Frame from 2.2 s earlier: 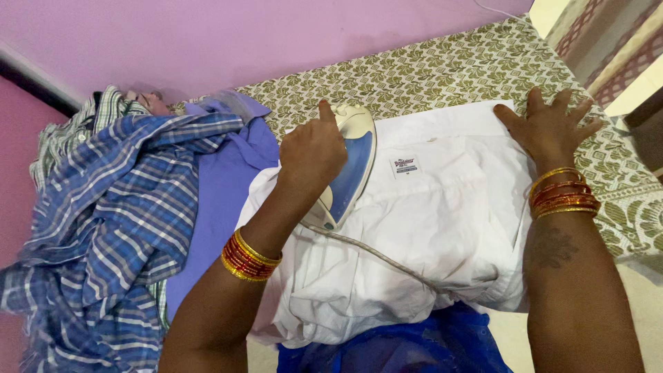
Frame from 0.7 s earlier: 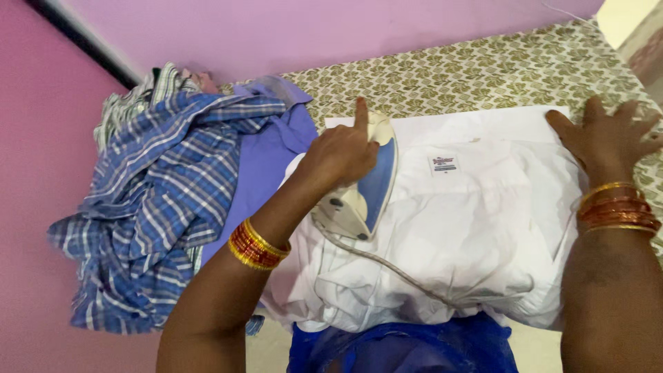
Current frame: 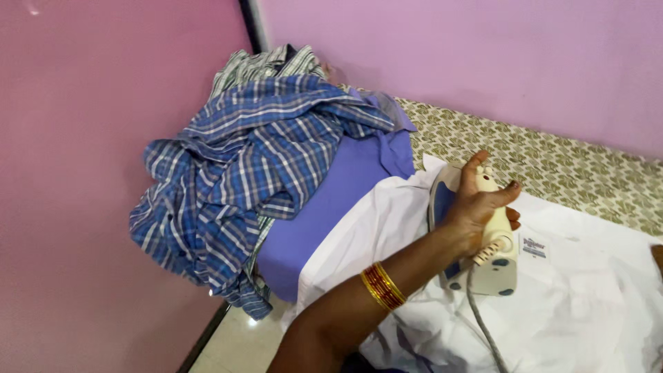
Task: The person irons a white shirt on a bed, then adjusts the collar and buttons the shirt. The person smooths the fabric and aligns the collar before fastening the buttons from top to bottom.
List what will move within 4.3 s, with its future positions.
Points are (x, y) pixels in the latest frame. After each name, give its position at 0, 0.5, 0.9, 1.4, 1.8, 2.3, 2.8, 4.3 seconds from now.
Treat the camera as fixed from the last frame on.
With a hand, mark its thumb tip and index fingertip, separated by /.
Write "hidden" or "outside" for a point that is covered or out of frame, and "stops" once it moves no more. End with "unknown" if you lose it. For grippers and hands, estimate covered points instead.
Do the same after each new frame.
blue and cream clothes iron: (477, 230) (466, 203) (447, 174) (436, 205) (463, 276) (649, 308) outside outside
white button-up shirt: (497, 290) (497, 290) (497, 290) (497, 290) (497, 290) (497, 290) (497, 290) (474, 280)
left hand: (520, 188)/(488, 155) (510, 162)/(474, 134) (484, 128)/(449, 108) (470, 136)/(460, 128) (528, 229)/(524, 202) outside outside (448, 161)/(436, 147)

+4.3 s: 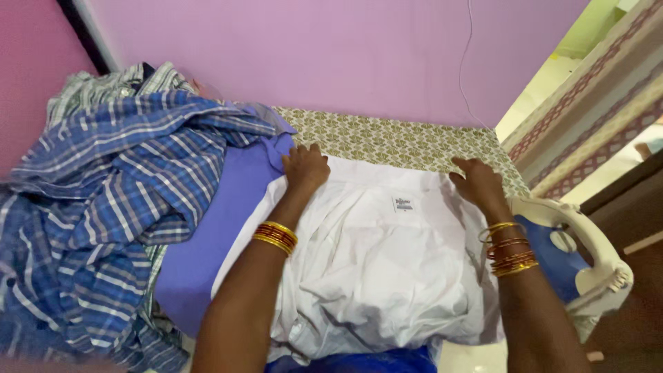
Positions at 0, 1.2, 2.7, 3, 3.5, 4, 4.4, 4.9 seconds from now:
white button-up shirt: (373, 259) (377, 247) (379, 234) (377, 236) (369, 244) (375, 233) stops
left hand: (324, 160)/(313, 151) (325, 151)/(320, 146) (327, 125)/(329, 119) (322, 129)/(323, 118) (314, 142)/(311, 133) (317, 136)/(318, 130) (321, 137)/(320, 134) (315, 126)/(312, 113)
right hand: (454, 178)/(456, 162) (453, 179)/(457, 174) (435, 153)/(443, 148) (438, 148)/(442, 142) (428, 158)/(432, 151) (453, 158)/(455, 151) (446, 159)/(447, 153) (452, 144)/(459, 141)

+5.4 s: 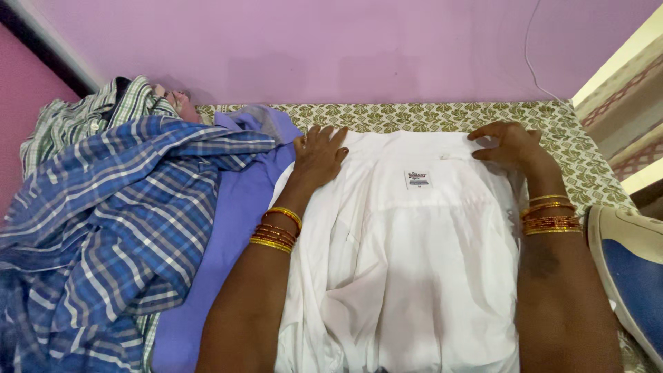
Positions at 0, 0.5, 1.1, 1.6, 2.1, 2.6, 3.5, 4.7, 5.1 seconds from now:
white button-up shirt: (399, 257) (399, 258) (398, 259) (399, 260) (397, 262) (394, 267) (402, 266) (446, 353) (431, 352)
left hand: (347, 151)/(347, 128) (346, 155)/(343, 152) (346, 148)/(346, 141) (343, 136)/(343, 135) (351, 146)/(343, 149) (359, 155)/(359, 146) (369, 169)/(372, 150) (533, 333)/(526, 322) (561, 234)/(507, 193)
right hand: (472, 158)/(471, 142) (474, 158)/(474, 150) (476, 159)/(476, 152) (485, 142)/(482, 138) (470, 154)/(473, 147) (458, 156)/(465, 151) (455, 161)/(470, 147) outside outside

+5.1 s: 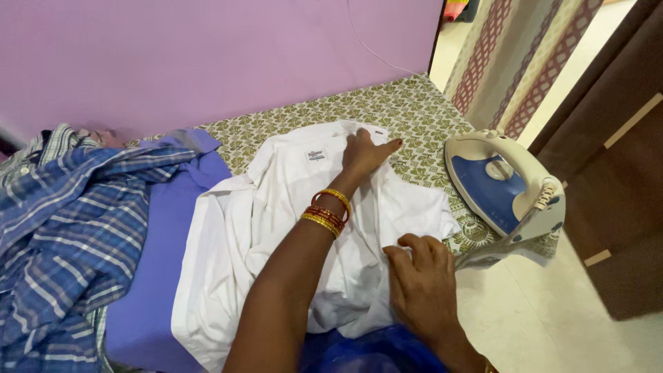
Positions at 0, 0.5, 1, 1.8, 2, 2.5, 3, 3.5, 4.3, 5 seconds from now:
white button-up shirt: (321, 238) (326, 231) (325, 221) (355, 235) (362, 234) (344, 238) (338, 247) (342, 241) (340, 246) (321, 228)
left hand: (398, 146)/(367, 131) (342, 128)/(344, 127) (317, 114)/(324, 115) (316, 117)/(323, 115) (314, 121)/(319, 118) (322, 127)/(328, 127) (320, 142)/(322, 145) (318, 141)/(321, 143) (329, 146)/(330, 150) (330, 151)/(320, 146)
right hand: (393, 264)/(390, 247) (409, 272)/(404, 254) (448, 272)/(451, 269) (482, 278)/(497, 230) (540, 293)/(533, 253) outside (446, 275)/(456, 265) (445, 293)/(440, 283) (531, 268)/(537, 256) (378, 164)/(392, 160)

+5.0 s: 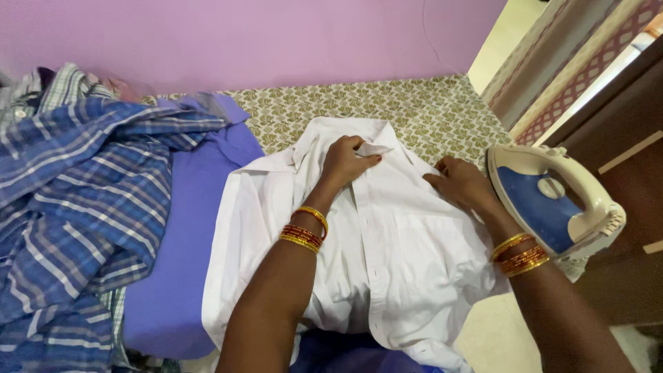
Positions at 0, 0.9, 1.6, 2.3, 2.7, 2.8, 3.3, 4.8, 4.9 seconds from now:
white button-up shirt: (357, 238) (356, 238) (346, 230) (363, 232) (363, 237) (371, 238) (365, 237) (358, 219) (353, 217)
left hand: (377, 157)/(364, 151) (365, 150)/(365, 144) (363, 149)/(359, 130) (375, 156)/(369, 142) (403, 328)/(368, 352) (401, 323)/(374, 347) (363, 320)/(366, 317) (359, 329)/(360, 306) (359, 322)/(358, 304)
right hand: (428, 177)/(440, 174) (420, 147)/(427, 156) (368, 124)/(367, 118) (472, 220)/(466, 196) (495, 294)/(510, 279) (494, 292)/(506, 281) (597, 286)/(600, 287) (405, 171)/(408, 153) (367, 202)/(368, 179)

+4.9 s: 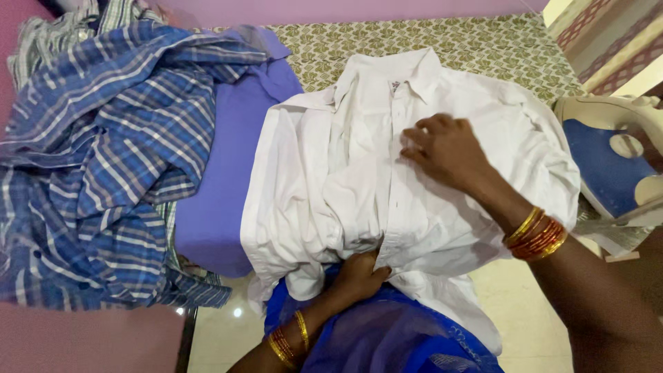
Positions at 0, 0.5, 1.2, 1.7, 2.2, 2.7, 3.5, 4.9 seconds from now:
white button-up shirt: (394, 171) (397, 179) (398, 177) (402, 173) (407, 174) (400, 178) (393, 184) (410, 179)
left hand: (389, 272)/(389, 256) (351, 238)/(341, 233) (294, 207)/(253, 179) (243, 193)/(242, 187) (315, 207)/(269, 176) (260, 199)/(248, 175) (382, 265)/(381, 236) (356, 75)/(352, 70)
right hand: (409, 155)/(413, 132) (371, 120)/(370, 112) (341, 112)/(330, 98) (343, 62)/(341, 55) (342, 63)/(342, 56) (333, 65)/(332, 58) (379, 70)/(360, 86) (372, 114)/(380, 113)

